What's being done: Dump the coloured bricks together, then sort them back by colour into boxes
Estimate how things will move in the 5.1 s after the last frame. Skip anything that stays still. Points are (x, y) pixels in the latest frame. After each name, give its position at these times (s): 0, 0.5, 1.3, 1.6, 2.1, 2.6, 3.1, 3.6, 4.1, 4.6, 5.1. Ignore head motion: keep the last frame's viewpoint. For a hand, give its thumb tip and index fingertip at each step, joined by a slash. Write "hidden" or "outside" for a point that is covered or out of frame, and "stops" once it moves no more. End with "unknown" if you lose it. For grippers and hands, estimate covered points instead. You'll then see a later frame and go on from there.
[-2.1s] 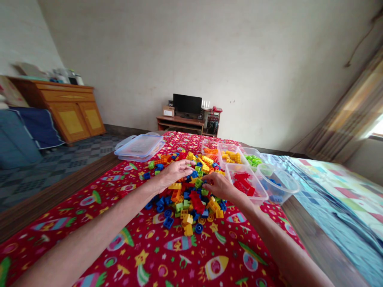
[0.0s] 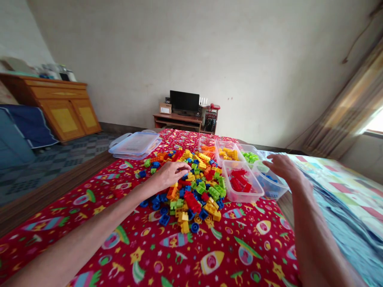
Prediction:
small blue bricks: hidden hidden (164, 195) (172, 173) (194, 172) (212, 169) (233, 162) (242, 157) (252, 151) hidden hidden
left hand: (189, 171)/(191, 172) (171, 182)/(173, 178) (163, 196)/(170, 193) (176, 179)/(177, 172) (197, 176)/(199, 170) (200, 174)/(196, 178) (190, 166)/(189, 171) (191, 168)/(191, 173) (173, 160)/(176, 162) (182, 170)/(182, 169) (182, 165)/(181, 166)
right hand: (263, 158)/(263, 157) (198, 193)/(194, 194) (197, 191)/(196, 185) (204, 180)/(201, 178) (208, 178)/(202, 173) (210, 171)/(208, 169) (230, 163)/(227, 162) (221, 176)/(217, 178) (249, 153)/(244, 150) (266, 156)/(266, 151) (223, 166)/(220, 168)

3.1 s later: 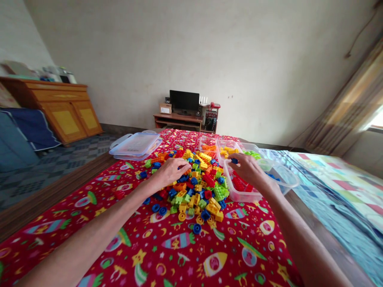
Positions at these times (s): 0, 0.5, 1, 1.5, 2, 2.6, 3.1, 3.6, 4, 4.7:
small blue bricks: (234, 161) (244, 155) (253, 150) hidden hidden hidden hidden hidden hidden hidden
orange brick: hidden hidden hidden hidden hidden (197, 179) (212, 137) hidden hidden hidden
long red brick: (177, 156) (177, 156) (177, 156) (177, 156) (177, 156) (177, 156) (177, 156) (177, 156) (174, 165) (192, 165)
left hand: (191, 165)/(190, 171) (192, 168)/(192, 173) (174, 160)/(177, 162) (183, 170)/(183, 169) (183, 165)/(182, 166) (194, 172)/(194, 178) (175, 160)/(177, 164) (169, 161)/(171, 153) (180, 165)/(181, 165) (195, 171)/(193, 162)
right hand: (231, 163)/(228, 161) (222, 175)/(219, 177) (251, 151)/(246, 148) (268, 154)/(268, 149) (225, 165)/(221, 167) (205, 179)/(206, 180) (216, 138)/(219, 140) (202, 166)/(204, 167) (205, 177)/(195, 174) (193, 167)/(187, 158)

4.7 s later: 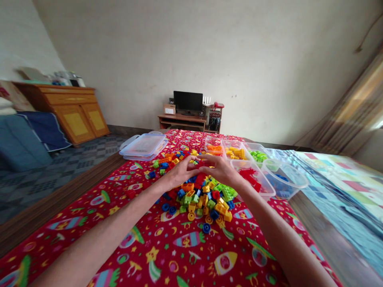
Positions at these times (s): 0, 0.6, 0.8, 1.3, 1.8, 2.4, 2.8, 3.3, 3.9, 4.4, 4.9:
long red brick: (200, 165) (204, 162) (210, 158) (251, 171) hidden hidden hidden hidden hidden hidden hidden
small red brick: hidden hidden hidden hidden hidden hidden hidden hidden (189, 168) (187, 169) (216, 162)
left hand: (203, 172)/(200, 163) (203, 170)/(201, 165) (199, 165)/(198, 163) (198, 170)/(199, 169) (186, 166)/(189, 167) (193, 177)/(197, 174) (191, 171)/(196, 169) (194, 183)/(196, 183) (190, 172)/(197, 167) (197, 166)/(200, 170) (200, 164)/(197, 160)
right hand: (201, 167)/(195, 158) (205, 164)/(200, 164) (213, 158)/(208, 158) (248, 153)/(246, 151) (194, 188)/(193, 190) (215, 172)/(211, 172) (217, 182)/(213, 185) (212, 191)/(209, 194) (208, 174)/(206, 178) (202, 175)/(202, 180) (200, 172)/(196, 172)

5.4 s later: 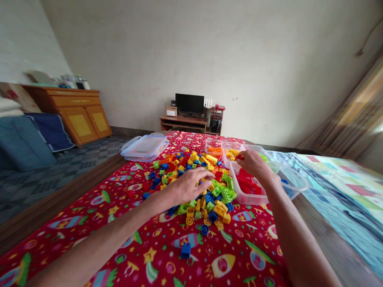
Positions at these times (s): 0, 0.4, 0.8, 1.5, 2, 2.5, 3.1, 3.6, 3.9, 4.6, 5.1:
bunch of blue bricks: hidden hidden hidden hidden hidden (186, 177) (189, 168) (197, 173) (200, 173) (253, 144) (274, 173)
left hand: (212, 182)/(215, 180) outside/(232, 282) (196, 210)/(209, 208) (188, 170)/(192, 171) (184, 180)/(190, 175) (187, 180)/(190, 177) (191, 168)/(191, 166) (197, 171)/(195, 172) (195, 169)/(195, 172) (192, 176)/(197, 173) (194, 183)/(202, 179)
right hand: (239, 159)/(237, 161) (238, 156)/(236, 158) (227, 162)/(225, 164) (211, 172)/(207, 174) (202, 184)/(194, 184) (200, 184)/(198, 183) (200, 171)/(196, 163) (195, 180)/(188, 168) (197, 179)/(192, 170) (244, 147)/(245, 142) unknown

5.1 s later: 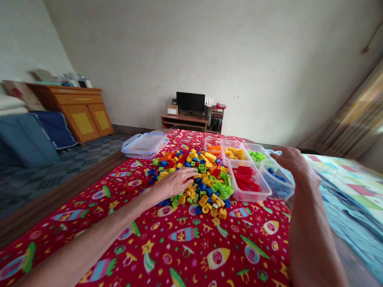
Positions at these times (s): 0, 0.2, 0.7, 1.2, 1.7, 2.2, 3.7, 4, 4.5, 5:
left hand: (192, 180)/(200, 176) (195, 183)/(204, 176) (203, 195)/(205, 191) (201, 190)/(197, 185) (197, 184)/(192, 183) (191, 177)/(188, 181) (199, 191)/(205, 181) (196, 184)/(201, 180) (192, 180)/(195, 176) (192, 175)/(191, 177)

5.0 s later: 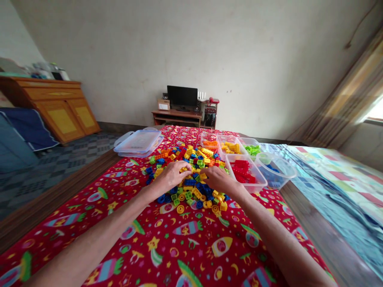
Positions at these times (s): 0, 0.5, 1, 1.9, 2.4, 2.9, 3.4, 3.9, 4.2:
yellow bricks: hidden hidden hidden hidden hidden hidden (183, 172) (204, 160) (229, 135)
left hand: (191, 171)/(190, 173) (196, 171)/(198, 156) (180, 180)/(184, 172) (178, 176)/(182, 179) (185, 168)/(187, 169) (174, 182)/(170, 185) (184, 167)/(182, 171) (179, 159)/(179, 164) (173, 158)/(173, 163)
right hand: (205, 180)/(201, 175) (191, 171)/(189, 166) (211, 164)/(208, 166) (210, 157)/(207, 158) (183, 168)/(182, 173) (189, 170)/(188, 174) (182, 181)/(180, 174) (200, 164)/(199, 163) (225, 135)/(226, 135)

